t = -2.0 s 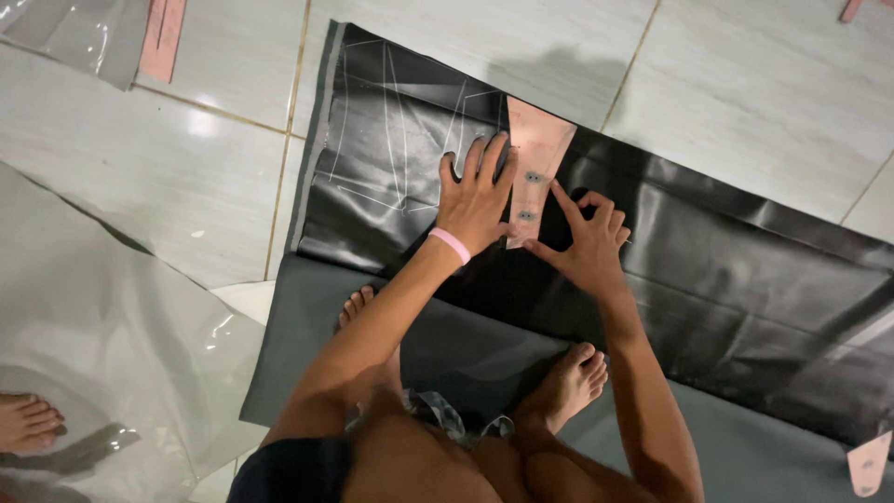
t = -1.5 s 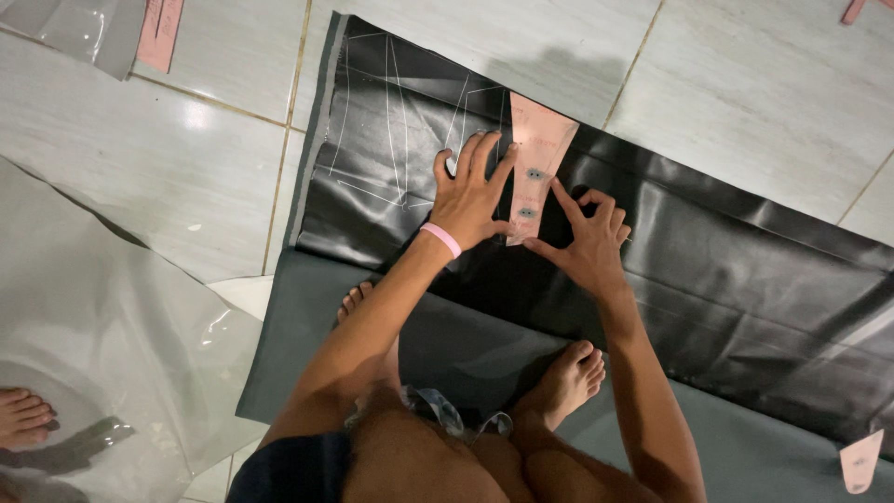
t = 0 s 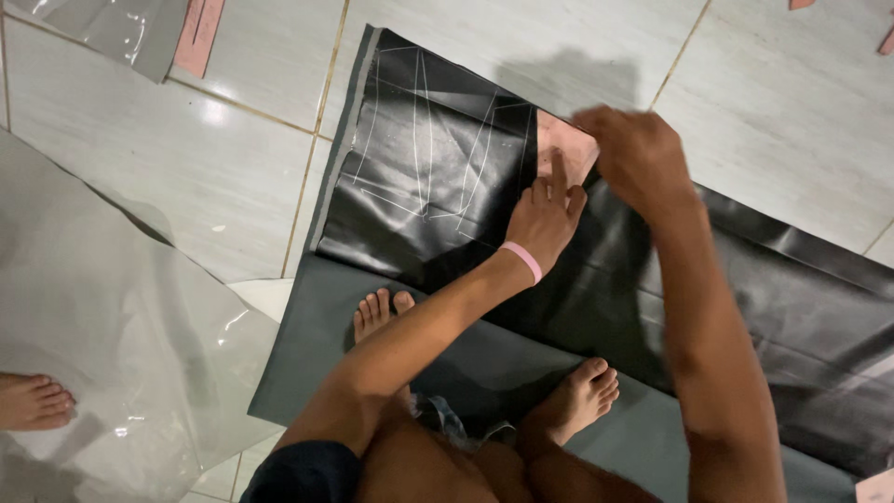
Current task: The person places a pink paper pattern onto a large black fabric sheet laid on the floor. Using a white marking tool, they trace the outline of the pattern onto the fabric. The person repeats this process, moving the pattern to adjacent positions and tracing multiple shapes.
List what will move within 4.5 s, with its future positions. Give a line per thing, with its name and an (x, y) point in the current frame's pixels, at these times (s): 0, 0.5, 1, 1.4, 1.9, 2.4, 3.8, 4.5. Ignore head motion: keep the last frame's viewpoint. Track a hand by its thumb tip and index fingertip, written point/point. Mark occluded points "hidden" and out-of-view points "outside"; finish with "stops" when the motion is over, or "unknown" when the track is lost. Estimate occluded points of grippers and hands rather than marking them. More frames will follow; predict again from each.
pink tapered paper pattern: (560, 168) (562, 172) (564, 167) (565, 171) (568, 170) (568, 170) (589, 205) (595, 207)
thin white marking pen: hidden hidden (545, 257) (545, 262) (573, 225) (585, 186) hidden hidden
left hand: (558, 211)/(567, 186) (553, 207)/(572, 178) (543, 204)/(575, 177) (541, 205)/(577, 176) (540, 220)/(571, 154) (541, 235)/(567, 162) (557, 239)/(587, 182) (563, 243)/(591, 186)
right hand: (607, 133)/(581, 124) (623, 197)/(610, 181) (578, 278)/(565, 269) (581, 278)/(569, 271) (602, 240)/(592, 230) (621, 191)/(609, 187) (571, 263)/(609, 226) (576, 276)/(612, 232)

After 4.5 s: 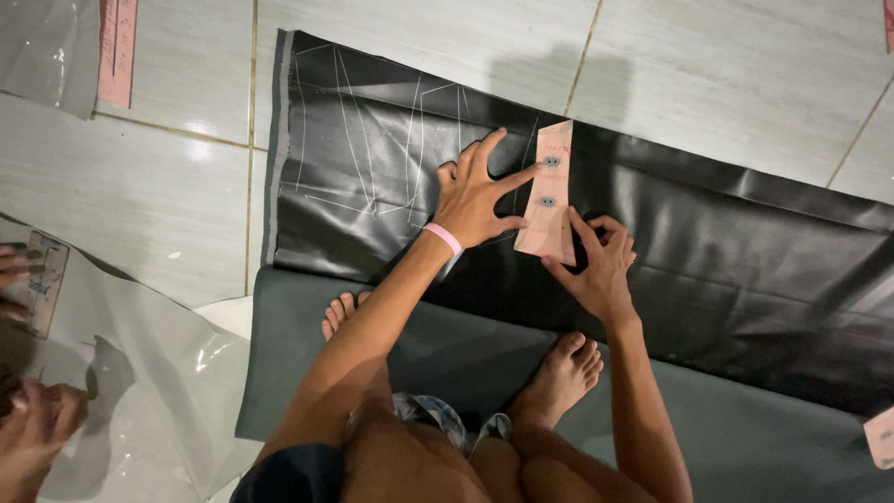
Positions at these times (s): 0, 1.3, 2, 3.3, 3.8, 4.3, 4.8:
thin white marking pen: hidden hidden hidden (530, 250) (576, 220) (565, 204) (568, 163)
left hand: (524, 232)/(540, 173) (539, 230)/(554, 193) (527, 250)/(554, 226) (521, 227)/(559, 194) (523, 239)/(554, 167) (522, 238)/(542, 156) (519, 239)/(558, 184)
right hand: (544, 263)/(571, 215) (574, 237)/(594, 203) (548, 235)/(532, 228) (568, 276)/(553, 264) (604, 239)/(594, 230) (594, 206)/(583, 198) (601, 167)/(591, 163)

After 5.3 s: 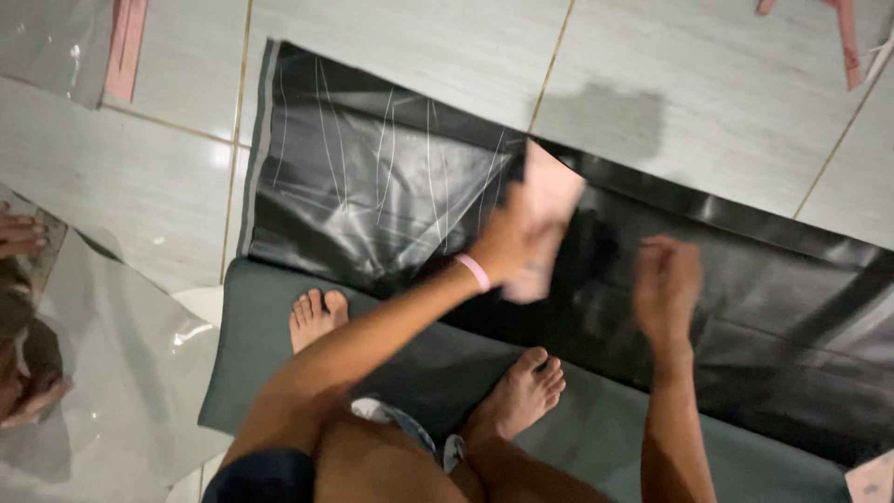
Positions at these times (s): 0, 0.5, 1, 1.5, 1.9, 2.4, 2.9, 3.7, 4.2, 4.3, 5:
pink tapered paper pattern: (545, 217) (593, 204) (582, 197) (579, 198) (579, 197) (579, 190) (573, 183) (585, 186) stops
thin white marking pen: hidden hidden hidden hidden hidden hidden hidden (629, 163) (596, 269) (582, 273) (607, 253)
left hand: (544, 229)/(517, 187) (464, 265)/(486, 234) (562, 258)/(560, 183) (561, 260)/(559, 186) (561, 260)/(560, 186) (575, 240)/(585, 206) (564, 263)/(587, 235) (587, 222)/(592, 199) (573, 226)/(595, 195) (574, 221)/(595, 193) (565, 237)/(585, 175)
right hand: (646, 254)/(650, 242) (579, 261)/(616, 217) (571, 264)/(603, 217) (568, 265)/(598, 217) (568, 264)/(597, 215) (636, 217)/(643, 198) (569, 263)/(549, 259) (660, 173)/(640, 164) (623, 285)/(608, 272) (613, 289)/(600, 279) (637, 272)/(623, 262)

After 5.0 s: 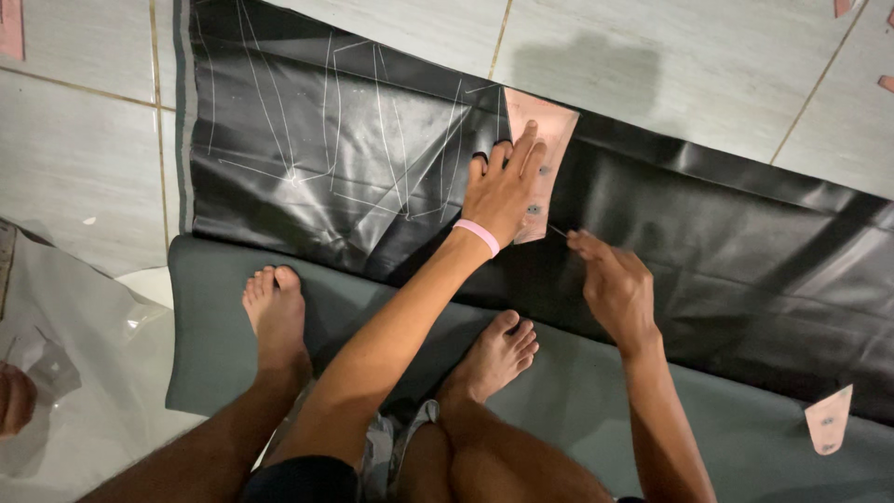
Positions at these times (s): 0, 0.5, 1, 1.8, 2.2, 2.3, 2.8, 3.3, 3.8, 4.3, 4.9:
pink tapered paper pattern: (538, 159) (538, 161) (539, 160) (599, 216) (580, 202) (565, 192) (561, 189) stops
thin white marking pen: (559, 232) (549, 203) (552, 174) hidden hidden hidden hidden hidden hidden hidden hidden
left hand: (518, 214)/(538, 145) (516, 218)/(536, 140) (518, 220)/(539, 142) (576, 213)/(572, 186) (532, 199)/(537, 163) (533, 215)/(543, 167) (529, 227)/(548, 169) (525, 228)/(545, 169) (525, 211)/(546, 167) (544, 207)/(554, 170) (533, 253)/(562, 218)
right hand: (590, 251)/(575, 241) (580, 212)/(567, 206) (580, 187)/(569, 177) (654, 309)/(662, 302) (578, 265)/(609, 220) (562, 258)/(595, 211) (543, 255)/(582, 210) (540, 256)/(578, 212) (549, 249)/(580, 209) (570, 240)/(594, 208) (531, 244)/(523, 239)

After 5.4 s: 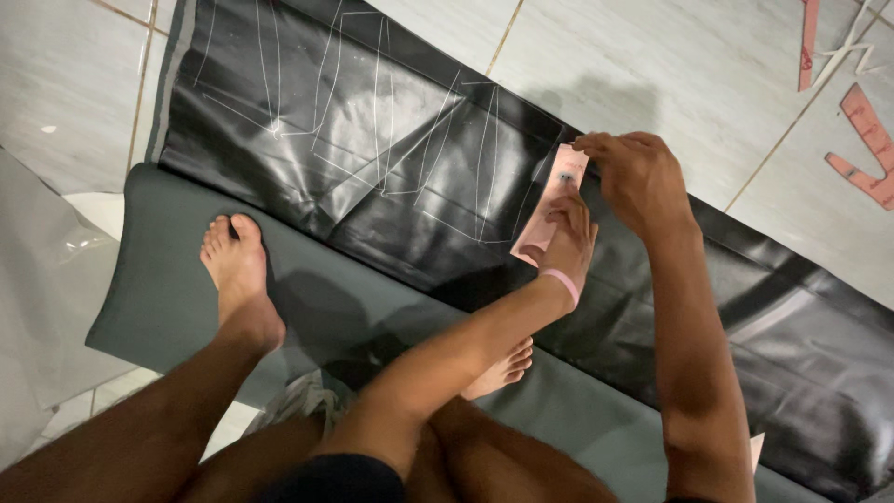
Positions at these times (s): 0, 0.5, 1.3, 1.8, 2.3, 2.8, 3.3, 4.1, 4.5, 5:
pink tapered paper pattern: (556, 204) (574, 203) (573, 195) (572, 196) (573, 194) (531, 182) (623, 230) (605, 198) stops
thin white marking pen: hidden hidden (595, 275) (587, 209) (598, 165) (674, 192) hidden hidden hidden hidden
left hand: (517, 244)/(569, 209) (568, 221)/(583, 208) (540, 216)/(575, 206) (538, 225)/(559, 219) (547, 221)/(574, 209) (545, 192)/(551, 172) (585, 253)/(586, 205) (573, 255)/(587, 183) (575, 255)/(590, 185) (571, 262)/(584, 192)
right hand: (603, 155)/(583, 143) (630, 217)/(615, 197) (621, 297)/(611, 281) (615, 221)/(605, 212) (632, 183)/(620, 175) (708, 220)/(690, 208) (608, 274)/(654, 229) (588, 258)/(631, 210) (589, 261)/(628, 211) (588, 267)/(624, 218)

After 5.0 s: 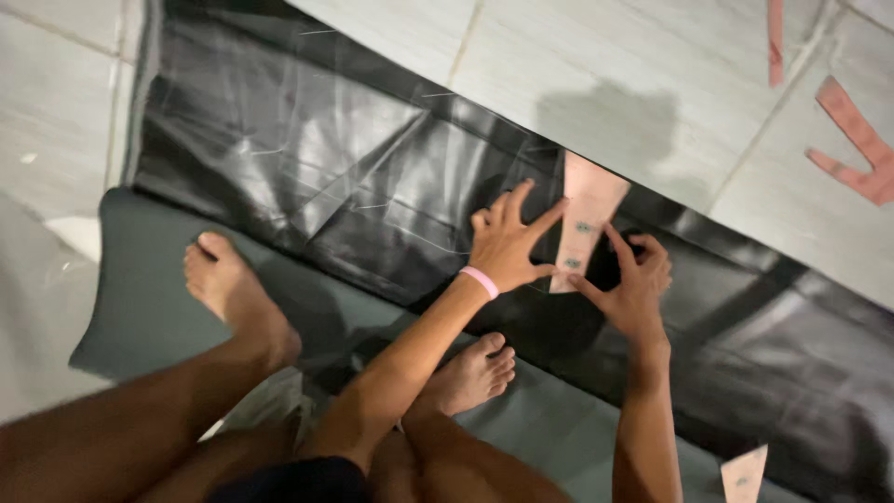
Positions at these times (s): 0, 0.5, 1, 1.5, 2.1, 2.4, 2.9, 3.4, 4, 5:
pink tapered paper pattern: (585, 217) (636, 314) (509, 249) (514, 229) (525, 235) (525, 235) (526, 239) (525, 234) (524, 235) (563, 331)
thin white marking pen: hidden hidden hidden hidden hidden (570, 220) (519, 327) (530, 290) (537, 251) hidden
left hand: (555, 277)/(566, 207) (365, 293)/(343, 262) (446, 306)/(458, 268) (484, 313)/(516, 281) (516, 280)/(526, 249) (514, 274)/(529, 245) (508, 286)/(531, 246) (502, 293)/(525, 230) (504, 293)/(515, 222) (556, 323)/(546, 295)
right hand: (573, 281)/(608, 233) (592, 308)/(614, 267) (513, 324)/(493, 298) (494, 308)/(479, 300) (547, 215)/(532, 204) (599, 239)/(588, 230) (545, 348)/(536, 335) (556, 313)/(547, 301) (567, 270)/(558, 260) outside

